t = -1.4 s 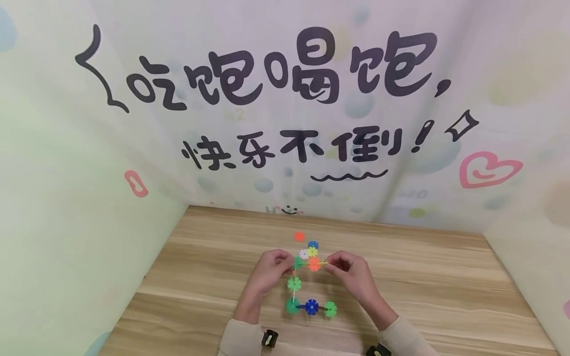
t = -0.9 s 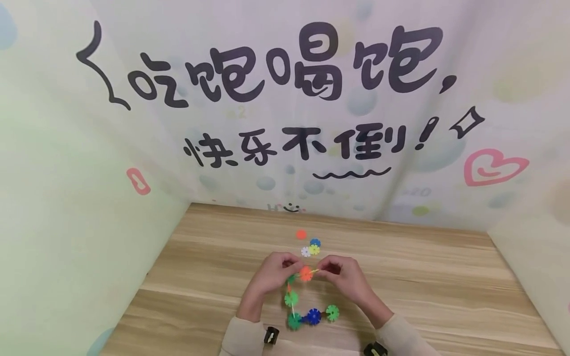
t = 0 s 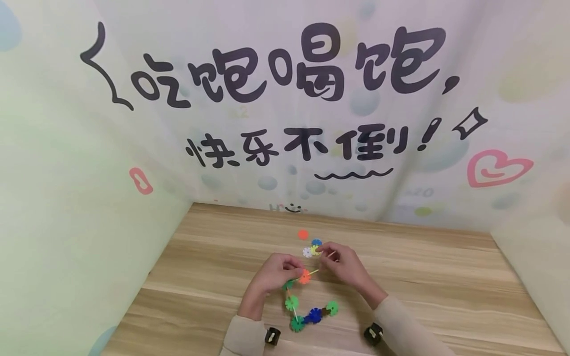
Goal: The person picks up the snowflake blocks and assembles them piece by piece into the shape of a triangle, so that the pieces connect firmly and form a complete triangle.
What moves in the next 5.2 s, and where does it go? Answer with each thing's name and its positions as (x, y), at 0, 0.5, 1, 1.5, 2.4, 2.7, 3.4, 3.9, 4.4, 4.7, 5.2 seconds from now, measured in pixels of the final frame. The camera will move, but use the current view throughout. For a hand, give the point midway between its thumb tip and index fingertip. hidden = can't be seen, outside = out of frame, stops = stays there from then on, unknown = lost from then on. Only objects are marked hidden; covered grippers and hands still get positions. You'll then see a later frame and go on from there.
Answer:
multicolored snowflake block assembly: (292, 303) (290, 304) (290, 302) (294, 300) (309, 299) (309, 300) (305, 299) (308, 292) (317, 283) (323, 291) (326, 303)
yellow snowflake block: (315, 250) (315, 251) (316, 252) (321, 253) (332, 256) (328, 256) (321, 257) (317, 248) (310, 239) (316, 246) (309, 263)
left hand: (303, 270) (300, 270) (301, 269) (302, 266) (310, 264) (310, 265) (308, 264) (304, 257) (303, 254) (306, 261) (303, 267)
right hand: (317, 255) (305, 249) (310, 254) (321, 247) (332, 250) (328, 251) (321, 252) (332, 246) (348, 255) (347, 258) (343, 264)

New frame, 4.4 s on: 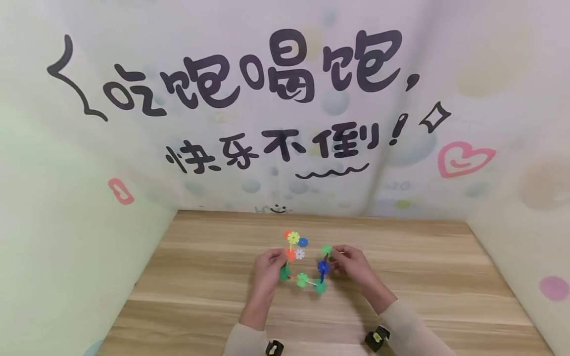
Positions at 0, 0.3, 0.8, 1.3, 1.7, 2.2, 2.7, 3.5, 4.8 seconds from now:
multicolored snowflake block assembly: (302, 280) (308, 287) (311, 298) (309, 308) (309, 310) (309, 312) (311, 314) (308, 309) (307, 311)
yellow snowflake block: (293, 237) (298, 243) (292, 260) (291, 269) (293, 270) (294, 270) (296, 272) (296, 265) (297, 267)
light blue snowflake block: (304, 242) (304, 242) (304, 242) (304, 242) (304, 242) (302, 241) (306, 244) (299, 248) (298, 255)
left hand: (287, 252) (291, 259) (288, 265) (289, 267) (289, 270) (290, 270) (293, 271) stops
right hand: (331, 250) (330, 253) (327, 259) (325, 259) (308, 237) (301, 241) (304, 244) (300, 244) (298, 252)

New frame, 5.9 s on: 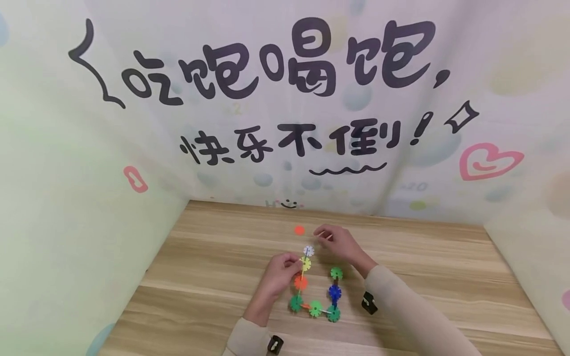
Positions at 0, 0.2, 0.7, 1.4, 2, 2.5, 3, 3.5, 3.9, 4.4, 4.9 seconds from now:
right hand: (315, 237) (311, 243) (306, 250) (308, 252) (314, 242) (310, 241) (307, 242) stops

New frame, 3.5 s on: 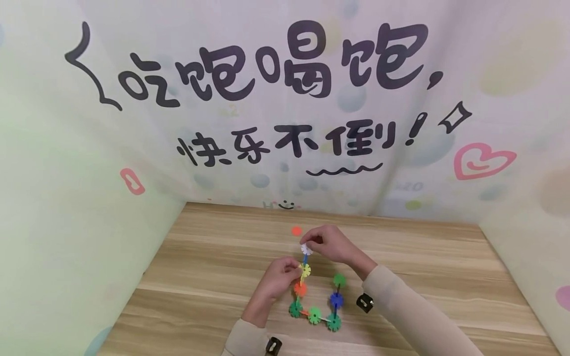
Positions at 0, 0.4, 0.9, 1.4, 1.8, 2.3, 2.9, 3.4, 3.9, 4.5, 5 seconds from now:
multicolored snowflake block assembly: (314, 315) (315, 317) (315, 316) (316, 316) (314, 316) (313, 313) (309, 306) (307, 306) (304, 307) (301, 311) (298, 314)
yellow snowflake block: (305, 270) (306, 270) (306, 270) (307, 271) (306, 269) (303, 266) (294, 262) (295, 263) hidden hidden (280, 269)
light blue snowflake block: (306, 260) (306, 260) (307, 260) (307, 262) (307, 260) (305, 257) (295, 253) (296, 254) (291, 257) (286, 260) (283, 263)
white snowflake block: (306, 248) (306, 250) (308, 249) (309, 252) (308, 252) (306, 249) (295, 244) (296, 245) (292, 251) (286, 253) (283, 255)
left hand: (302, 270) (302, 271) (303, 271) (303, 271) (303, 270) (300, 267) (291, 264) (289, 262) (305, 263) (316, 268) (315, 272)
right hand: (302, 244) (303, 244) (304, 243) (306, 246) (305, 246) (309, 236) (329, 262) (327, 263) (323, 263) (320, 266) (312, 229)

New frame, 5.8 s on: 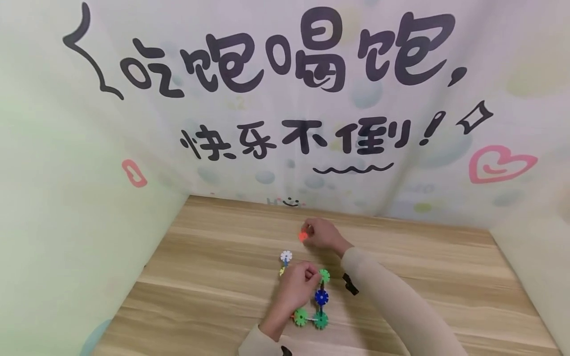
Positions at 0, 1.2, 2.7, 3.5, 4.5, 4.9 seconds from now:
multicolored snowflake block assembly: (301, 317) (300, 317) (301, 316) (312, 314) (324, 311) (324, 313)
yellow snowflake block: (282, 271) (284, 271) (284, 272) (295, 270) (311, 269) (314, 272)
light blue snowflake block: (286, 264) (289, 265) (288, 264) hidden (310, 259) (315, 263)
white snowflake block: (286, 256) (290, 258) (289, 257) (292, 251) (313, 250) (317, 253)
orange snowflake block: (304, 235) (326, 264) (328, 266) (336, 265) (339, 263) (328, 265)
left hand: (318, 275) (320, 276) (321, 273) (293, 251) (307, 264) (311, 266)
right hand: (303, 236) (326, 259) (328, 267) (337, 273) (336, 268) (329, 270)

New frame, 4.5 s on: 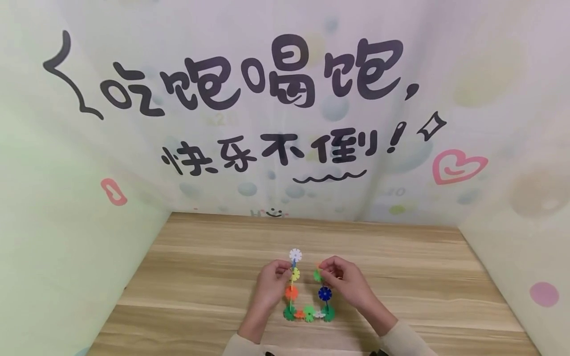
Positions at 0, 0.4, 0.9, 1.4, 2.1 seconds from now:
multicolored snowflake block assembly: (309, 313) (309, 316) (313, 324) (310, 329) (317, 331)
yellow snowflake block: (295, 274) (298, 276) (304, 282) (305, 284) (307, 286)
light blue snowflake block: (294, 264) (298, 267) (304, 273) (306, 275) (309, 276)
white snowflake block: (296, 255) (300, 257) (304, 263) (307, 265) (311, 267)
orange snowflake block: (321, 265) (311, 268) (314, 276) stops
left hand: (291, 269) (295, 271) (299, 271) (303, 269) (306, 272)
right hand: (319, 270) (312, 273) (313, 277) (312, 280) (316, 278)

